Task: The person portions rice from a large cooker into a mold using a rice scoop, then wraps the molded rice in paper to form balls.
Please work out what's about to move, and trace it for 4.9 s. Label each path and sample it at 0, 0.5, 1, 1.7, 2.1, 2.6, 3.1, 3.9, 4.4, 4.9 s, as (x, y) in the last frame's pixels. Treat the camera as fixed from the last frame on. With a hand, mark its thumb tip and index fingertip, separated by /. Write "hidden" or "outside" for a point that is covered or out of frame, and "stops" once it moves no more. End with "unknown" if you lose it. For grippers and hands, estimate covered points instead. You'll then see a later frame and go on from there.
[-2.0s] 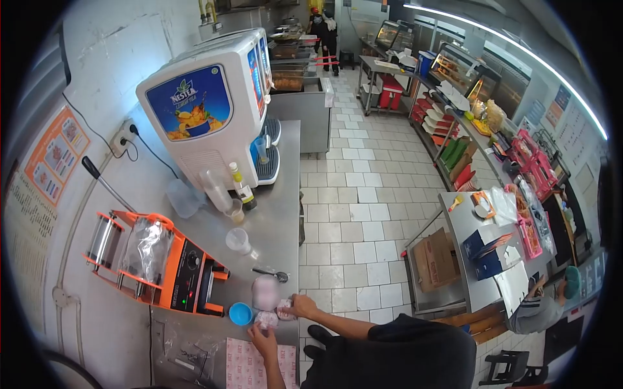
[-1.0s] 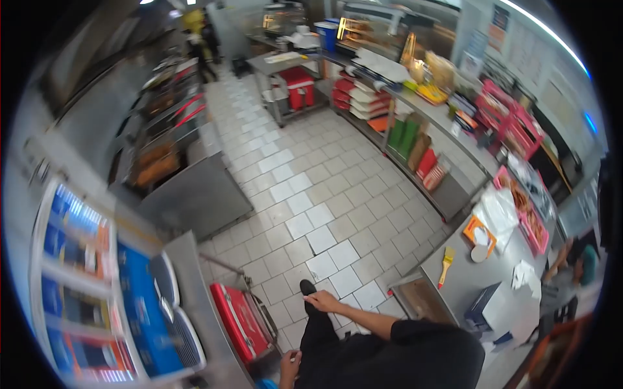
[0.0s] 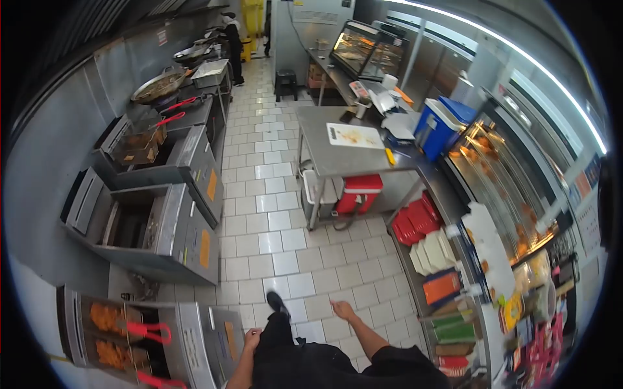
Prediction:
left hand: (262, 327)/(260, 330) (260, 158)/(261, 162) (237, 159)/(235, 161) (265, 87)/(263, 90) (280, 98)/(278, 101) (267, 129)/(264, 132) (287, 200)/(284, 210) (358, 284)/(355, 289) outside unknown
right hand: (330, 299)/(336, 308) (294, 178)/(301, 180) (297, 101)/(295, 104) (273, 80)/(271, 82) (277, 106)/(274, 113) (259, 156)/(260, 158) (234, 199)/(234, 200) (289, 379)/(287, 377) outside unknown

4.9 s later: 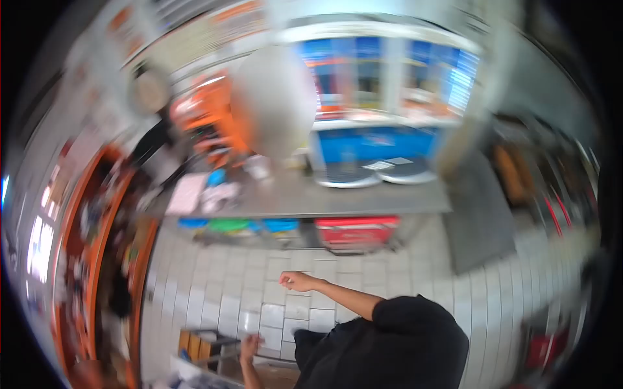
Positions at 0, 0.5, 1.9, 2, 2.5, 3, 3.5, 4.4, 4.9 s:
small blue bowl mold: (216, 178) (216, 178) (139, 228) (140, 219) (142, 143) (152, 151) (150, 148) (140, 153) (134, 151)
light blue rice paddle: hidden hidden (152, 153) (152, 141) (116, 150) (114, 188) (116, 188) (112, 196) (113, 178)
left hand: (256, 335)/(259, 336) (147, 221)/(152, 222) (148, 156)/(150, 156) (143, 146)/(145, 145) (110, 153)/(115, 155) (109, 189)/(115, 192) (112, 189)/(117, 191) (108, 197)/(112, 199) (109, 179)/(113, 179)
right hand: (284, 286)/(282, 283) (214, 262)/(213, 260) (144, 234)/(152, 234) (145, 226)/(153, 226) (147, 138)/(150, 133) (155, 152)/(163, 144) (153, 150)/(158, 146) (142, 156)/(145, 153) (137, 144)/(142, 149)

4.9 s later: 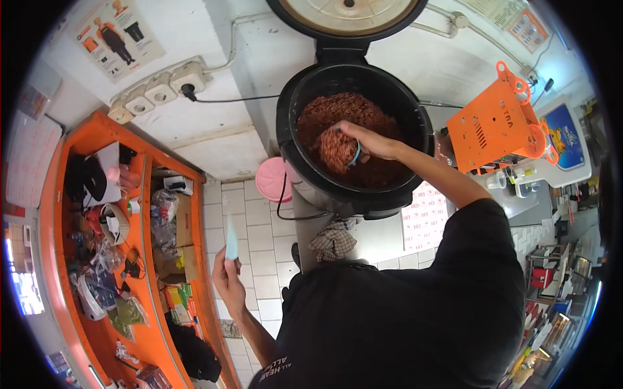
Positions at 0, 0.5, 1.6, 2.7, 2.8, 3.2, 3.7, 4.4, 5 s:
small blue bowl mold: (345, 149) (393, 101) (376, 134) (395, 129) (404, 135) (447, 212) (420, 214) (463, 192) (465, 191)
light blue rice paddle: (232, 243) (377, 118) (356, 116) (389, 124) (386, 105) (378, 229) (370, 225) stops
molded red rice portion: (336, 149) (388, 93) (379, 131) (410, 132) (413, 132) (451, 212) (439, 214) (424, 216) (424, 216)
left hand: (230, 258)/(232, 245) (369, 127)/(365, 113) (354, 125)/(342, 122) (387, 137)/(373, 129) (387, 127)/(374, 121) (378, 244)/(370, 237) (421, 243)/(414, 223) (407, 196)/(406, 185) (413, 201)/(412, 186)
right hand: (344, 125)/(333, 135) (415, 97)/(390, 93) (401, 125)/(379, 127) (425, 138)/(418, 123) (439, 150)/(428, 134) (467, 214)/(452, 206) (421, 222)/(428, 205) (462, 193)/(469, 188) (436, 188)/(439, 182)

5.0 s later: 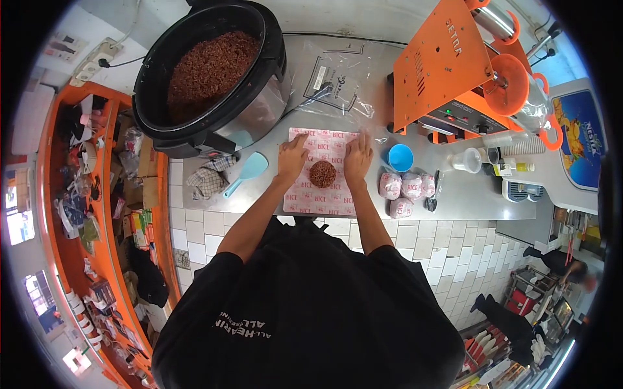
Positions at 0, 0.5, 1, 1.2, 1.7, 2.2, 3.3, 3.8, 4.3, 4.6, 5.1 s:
pink printed rice wrapper: (322, 172) (324, 174) (324, 174) (324, 175) (320, 188) (316, 200) (322, 191) (320, 188) (320, 188) (322, 182) (319, 194)
molded red rice portion: (322, 174) (322, 174) (323, 173) (322, 175) (320, 184) (317, 196) hidden hidden hidden hidden hidden
left hand: (307, 152)/(306, 134) (326, 149)/(331, 127) (306, 159)/(305, 155) (297, 197)/(292, 191) (297, 157)/(300, 141) (298, 194)/(303, 190) (306, 183)/(307, 175) (306, 174)/(304, 169) (299, 195)/(303, 190) (307, 183)/(309, 174) (307, 180)/(305, 175)
right hand: (349, 142)/(355, 136) (344, 159)/(345, 150) (358, 156)/(360, 154) (343, 201)/(355, 196) (363, 164)/(363, 149) (337, 199)/(326, 189) (339, 186)/(339, 183) (341, 180)/(340, 172) (342, 199)/(338, 190) (336, 181)/(334, 174) (326, 202)/(331, 188)

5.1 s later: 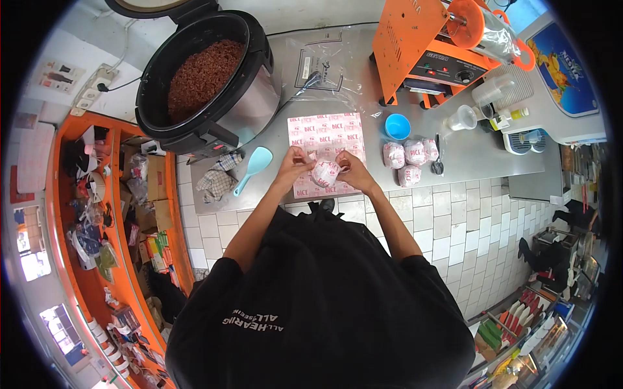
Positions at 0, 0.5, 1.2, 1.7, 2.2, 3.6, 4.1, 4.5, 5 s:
small blue bowl mold: (397, 126) (397, 126) (397, 126) (397, 126) hidden (179, 97) (177, 113) (171, 110) (157, 55)
light blue rice paddle: (256, 165) (256, 165) (256, 165) (256, 165) (256, 165) (168, 187) (139, 181) (135, 170) (148, 68)
pink printed rice wrapper: (325, 172) (333, 150) (389, 157) (425, 152) (417, 155) stops
molded red rice portion: hidden hidden hidden hidden hidden hidden hidden (176, 112) (159, 48)
left hand: (312, 162)/(309, 157) (346, 163)/(338, 146) (372, 135)/(385, 149) (293, 183)/(294, 178) (108, 182)/(123, 169) (161, 207)/(163, 196) (135, 201)/(132, 194) (128, 188)/(127, 181) (125, 88)/(128, 74)
right hand: (334, 179)/(336, 165) (357, 143)/(349, 139) (384, 161)/(390, 151) (419, 153)/(434, 155) (369, 90)/(379, 79) (178, 101)/(187, 87) (174, 114)/(183, 104) (161, 100)/(175, 105) (167, 38)/(157, 52)

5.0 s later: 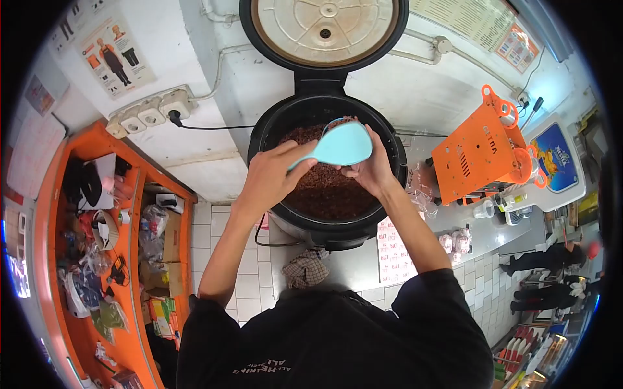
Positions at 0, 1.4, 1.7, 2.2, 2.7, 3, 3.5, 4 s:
small blue bowl mold: (343, 134) (437, 234) (408, 248) (429, 243) (453, 222) stops
light blue rice paddle: (337, 147) (352, 258) (347, 252) stops
molded red rice portion: (340, 124) (436, 232) (423, 239) (403, 249) (403, 249) (404, 249) (404, 248) (397, 250)
left hand: (313, 160)/(314, 142) (349, 271)/(343, 263) (388, 275)/(384, 259) (394, 273)/(390, 263) (391, 229)/(390, 216) (391, 230)/(392, 216) (394, 234)/(396, 219) (388, 271)/(382, 266)
right hand: (367, 126)/(340, 130) (451, 237)/(436, 226) (399, 256)/(405, 236) (420, 252)/(431, 234) (429, 226)/(434, 214) (415, 223)/(418, 215) (420, 228)/(423, 223) (417, 262)/(422, 254)

